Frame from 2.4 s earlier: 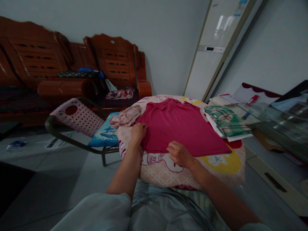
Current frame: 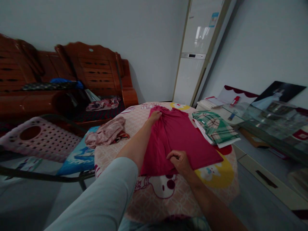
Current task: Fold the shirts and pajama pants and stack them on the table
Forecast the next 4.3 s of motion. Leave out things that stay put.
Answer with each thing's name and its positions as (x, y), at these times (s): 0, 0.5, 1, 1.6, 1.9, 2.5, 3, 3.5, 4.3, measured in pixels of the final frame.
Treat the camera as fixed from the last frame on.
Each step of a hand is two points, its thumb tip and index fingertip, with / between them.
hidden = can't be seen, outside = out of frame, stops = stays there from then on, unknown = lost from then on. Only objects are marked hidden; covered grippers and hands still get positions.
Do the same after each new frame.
right hand: (172, 159)/(167, 161) (172, 158)/(169, 158) (172, 158)/(169, 158) (172, 156)/(169, 157) (172, 157)/(169, 156) (172, 157)/(169, 156) (169, 159)/(166, 158) (170, 159)/(167, 157) (179, 149)/(177, 150)

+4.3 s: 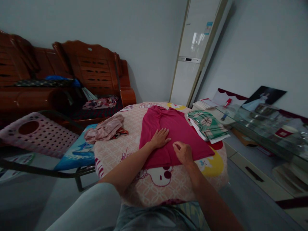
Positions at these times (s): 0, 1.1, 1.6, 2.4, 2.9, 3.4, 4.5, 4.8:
magenta shirt: (171, 133) (169, 137) (164, 132) (163, 137) (163, 135) (161, 137) stops
left hand: (170, 138)/(169, 130) (184, 122)/(185, 120) (189, 123)/(188, 122) (166, 115)/(167, 117) unknown
right hand: (175, 144)/(174, 145) (203, 143)/(201, 140) (203, 143)/(201, 140) (175, 149)/(172, 150) (168, 152)/(167, 154) (176, 146)/(177, 150) (173, 148)/(171, 142) (173, 150)/(169, 147)

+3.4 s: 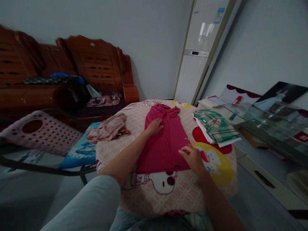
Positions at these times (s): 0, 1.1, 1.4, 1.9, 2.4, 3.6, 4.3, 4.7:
left hand: (162, 126)/(162, 121) (161, 130)/(161, 125) (161, 130)/(161, 125) (147, 125)/(146, 123) (146, 127)/(145, 126) (145, 124)/(144, 125) (157, 131)/(157, 125) (162, 137)/(162, 137)
right hand: (180, 149)/(181, 153) (177, 151)/(175, 144) (177, 153)/(173, 149) (167, 162)/(167, 162) (154, 172)/(155, 170) (149, 168)/(150, 171) (155, 164)/(152, 162) (182, 164)/(178, 160)

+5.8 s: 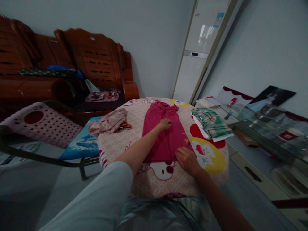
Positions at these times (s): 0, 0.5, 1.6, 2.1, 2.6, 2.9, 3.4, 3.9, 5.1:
magenta shirt: (165, 133) (164, 133) (165, 134) (164, 134) (164, 134) (164, 134) (163, 131) (163, 132) (163, 119)
left hand: (170, 126)/(173, 124) (170, 129)/(172, 126) (170, 117)/(172, 115) (167, 117)/(167, 115) (176, 120)/(179, 121) (178, 119)/(179, 119) (172, 139)/(168, 137) (158, 162)/(161, 157) (155, 132)/(159, 132)
right hand: (177, 155)/(174, 156) (179, 154)/(175, 155) (181, 151)/(179, 145) (181, 152)/(178, 145) (181, 151)/(179, 145) (180, 152)/(179, 146) (180, 160)/(173, 154) (188, 157)/(181, 154) (178, 133)/(175, 134)

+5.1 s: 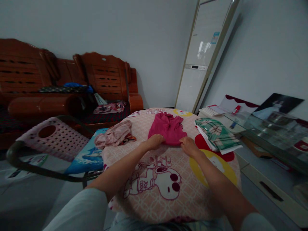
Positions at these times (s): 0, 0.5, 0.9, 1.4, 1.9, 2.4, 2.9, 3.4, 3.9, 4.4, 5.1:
magenta shirt: (167, 130) (171, 152) (172, 158) stops
left hand: (159, 143)/(164, 144) (168, 165)/(167, 166) (157, 122)/(156, 121) (157, 124)/(157, 123) (153, 123)/(153, 123) (152, 122)/(153, 122) (153, 123)/(153, 121) (153, 123)/(153, 123) (153, 119)/(153, 120) (152, 122)/(153, 120) (153, 114)/(155, 112)
right hand: (183, 145)/(180, 145) (192, 170)/(195, 175) (181, 134)/(178, 136) (178, 124)/(175, 124) (183, 128)/(183, 129) (182, 126)/(181, 126) (179, 128)/(178, 127) (182, 127)/(182, 128) (180, 122)/(181, 122) (177, 127)/(175, 123) (177, 123)/(175, 124)

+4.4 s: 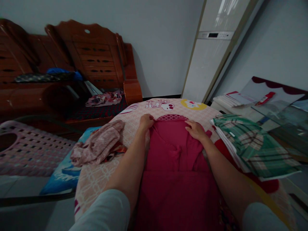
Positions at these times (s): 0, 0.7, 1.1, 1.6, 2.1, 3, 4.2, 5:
left hand: (152, 120)/(154, 117) (153, 111)/(155, 108) (157, 130)/(161, 129) (163, 131)/(167, 131) (166, 144)/(164, 144) (168, 135)/(171, 135) (149, 135)/(154, 135) (161, 120)/(161, 120)
right hand: (187, 127)/(183, 121) (187, 124)/(184, 124) (175, 144)/(179, 149) (178, 143)/(178, 143) (181, 140)/(182, 137) (180, 136)/(178, 136) (173, 145)/(170, 144) (169, 135)/(161, 138)

